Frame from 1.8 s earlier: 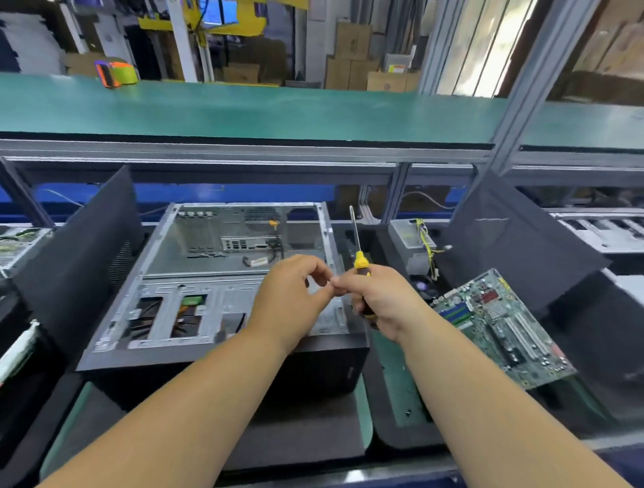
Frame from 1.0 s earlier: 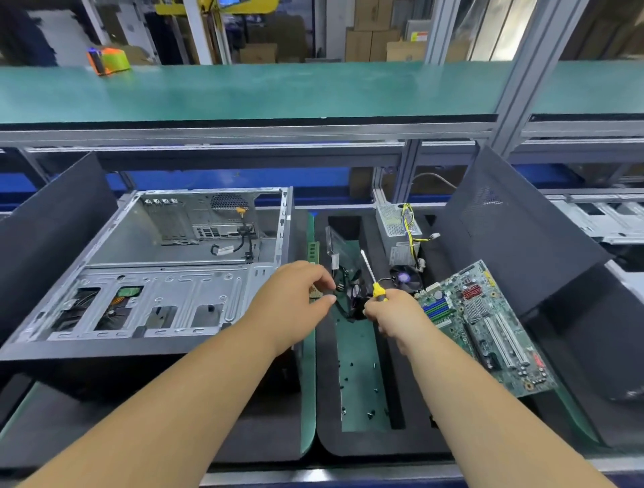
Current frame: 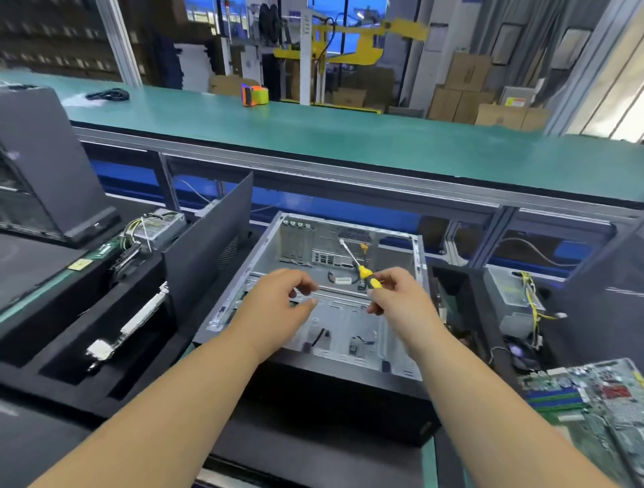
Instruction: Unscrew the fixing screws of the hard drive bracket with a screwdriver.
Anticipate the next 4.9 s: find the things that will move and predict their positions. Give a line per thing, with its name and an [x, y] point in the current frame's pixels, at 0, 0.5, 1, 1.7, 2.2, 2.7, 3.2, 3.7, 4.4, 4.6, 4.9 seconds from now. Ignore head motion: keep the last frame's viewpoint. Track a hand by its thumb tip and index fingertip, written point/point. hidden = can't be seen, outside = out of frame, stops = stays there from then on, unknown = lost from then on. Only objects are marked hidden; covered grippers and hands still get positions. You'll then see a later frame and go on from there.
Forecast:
yellow and black screwdriver: [364, 273] [296, 259] [271, 260] [293, 234] [239, 214] [232, 248] [204, 241] [192, 240] [192, 238] [190, 231] [188, 225]
left hand: [314, 299]/[317, 291] [221, 279]/[235, 265] [239, 291]/[243, 271] [247, 276]/[241, 259] [198, 262]/[187, 235] [190, 276]/[188, 253] [184, 290]/[185, 259] [183, 288]/[186, 259] [193, 282]/[192, 262] [207, 274]/[202, 257] [207, 255]/[209, 246]
right hand: [374, 291]/[371, 278] [302, 264]/[305, 260] [276, 256]/[274, 254] [292, 220]/[297, 231] [237, 196]/[245, 210] [240, 228]/[242, 245] [207, 224]/[215, 238] [193, 221]/[199, 232] [189, 224]/[199, 233] [185, 222]/[194, 225] [181, 220]/[184, 196]

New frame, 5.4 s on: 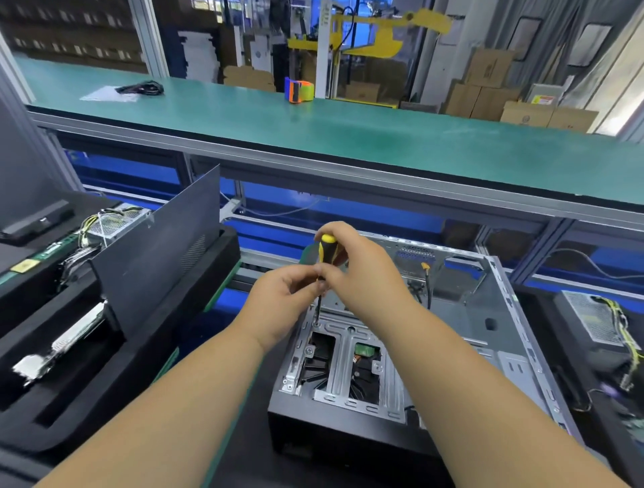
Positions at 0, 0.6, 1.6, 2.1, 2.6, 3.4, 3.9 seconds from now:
left hand: [324, 284]/[331, 275] [339, 333]/[332, 305] stops
right hand: [318, 264]/[313, 242] [324, 249]/[326, 239] [326, 234]/[316, 244] [336, 223]/[318, 241] [328, 227]/[309, 242] stops

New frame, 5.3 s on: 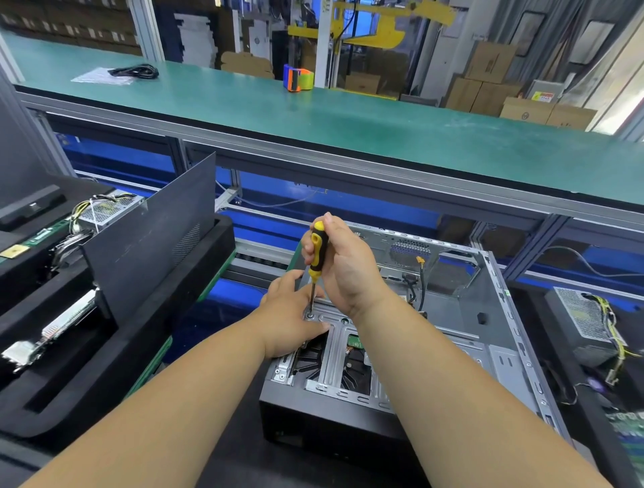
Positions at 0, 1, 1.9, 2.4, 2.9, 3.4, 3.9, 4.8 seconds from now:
yellow and black screwdriver: [315, 264] [321, 267] [322, 269] [320, 269] [322, 266] [328, 267] [328, 264] [334, 263]
left hand: [332, 322]/[329, 290] [329, 322]/[327, 287] [330, 322]/[326, 292] [331, 321]/[328, 286] [319, 320]/[315, 299] [322, 310]/[314, 297] [321, 312]/[311, 305] [323, 306]/[318, 287]
right hand: [325, 217]/[311, 231] [329, 217]/[321, 236] [330, 220]/[325, 238] [334, 216]/[305, 241] [329, 218]/[311, 235] [345, 216]/[327, 232] [329, 234]/[337, 224] [336, 239]/[339, 218]

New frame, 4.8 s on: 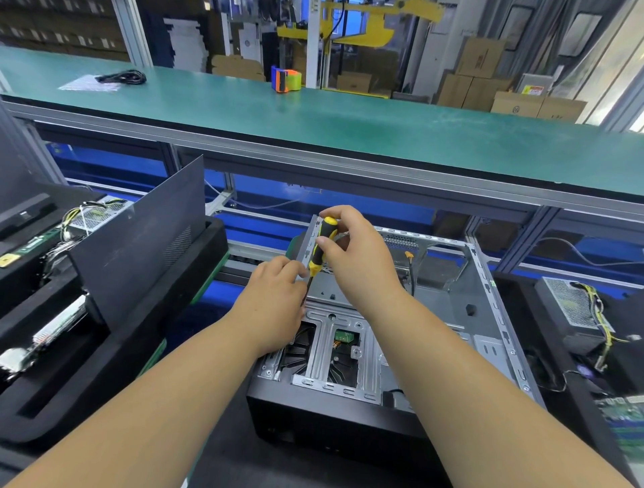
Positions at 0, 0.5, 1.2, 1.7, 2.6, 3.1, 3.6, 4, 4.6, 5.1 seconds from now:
yellow and black screwdriver: [317, 260] [325, 260] [343, 262] [388, 269] outside outside outside [540, 333] [356, 316] [314, 307]
left hand: [309, 302]/[305, 284] [307, 304]/[306, 288] [308, 301]/[306, 280] [332, 287]/[330, 288] [621, 426]/[625, 436] outside outside [512, 375]/[518, 377] [263, 348]/[282, 334] [272, 346]/[287, 326]
right hand: [319, 236]/[320, 215] [333, 237]/[332, 219] [354, 237]/[357, 220] [411, 245]/[420, 232] outside outside outside [554, 345]/[558, 344] [367, 299]/[368, 307] [309, 284]/[323, 298]

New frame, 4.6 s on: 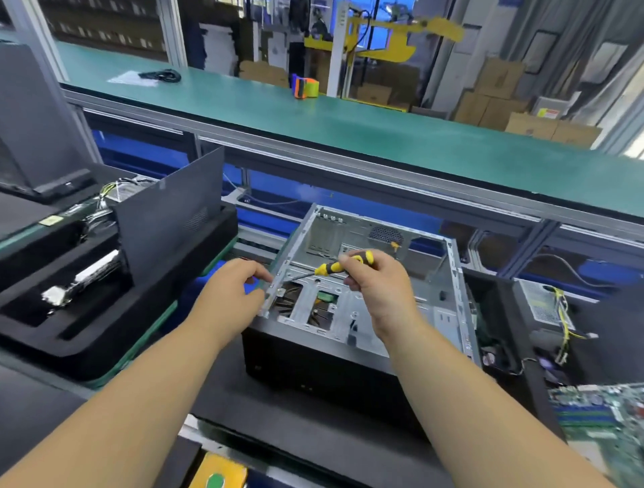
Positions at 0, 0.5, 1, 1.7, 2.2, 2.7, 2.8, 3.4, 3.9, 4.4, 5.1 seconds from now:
yellow and black screwdriver: [330, 268] [299, 258] [298, 255] [291, 244] [283, 243] [281, 242] stops
left hand: [257, 292]/[273, 281] [265, 295]/[279, 280] [269, 290]/[283, 276] [291, 257]/[299, 243] [294, 281]/[291, 258] [290, 290]/[289, 279] [288, 289]/[288, 280] [286, 292]/[289, 279] stops
right hand: [340, 256]/[340, 261] [297, 240]/[307, 253] [295, 238]/[307, 250] [291, 236]/[282, 222] [280, 228]/[281, 213] [269, 223]/[275, 209] [273, 223]/[275, 209] [274, 224]/[273, 209] [286, 225]/[275, 203] [270, 226]/[271, 210] [271, 227]/[274, 215]

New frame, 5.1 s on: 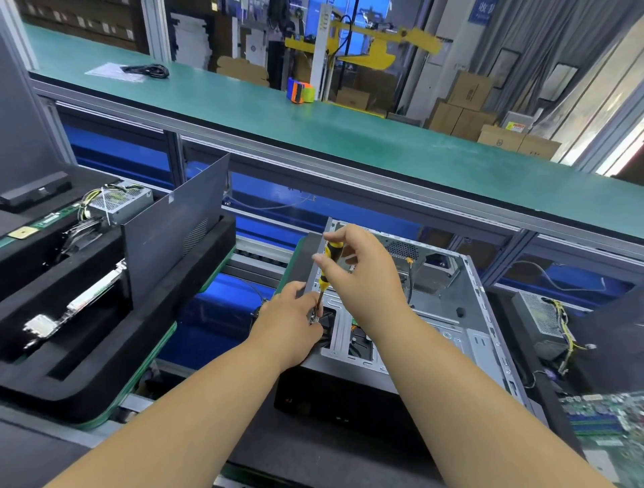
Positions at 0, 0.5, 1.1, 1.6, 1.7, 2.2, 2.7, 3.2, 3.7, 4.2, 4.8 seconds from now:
right hand: [319, 255]/[324, 242] [332, 253]/[326, 237] [324, 253]/[326, 240] [323, 256]/[322, 244] [316, 255]/[323, 245] [332, 254]/[334, 242] [328, 250]/[333, 244] [318, 250]/[324, 243] [333, 250]/[319, 236] [328, 253]/[325, 236] [324, 252]/[326, 246]

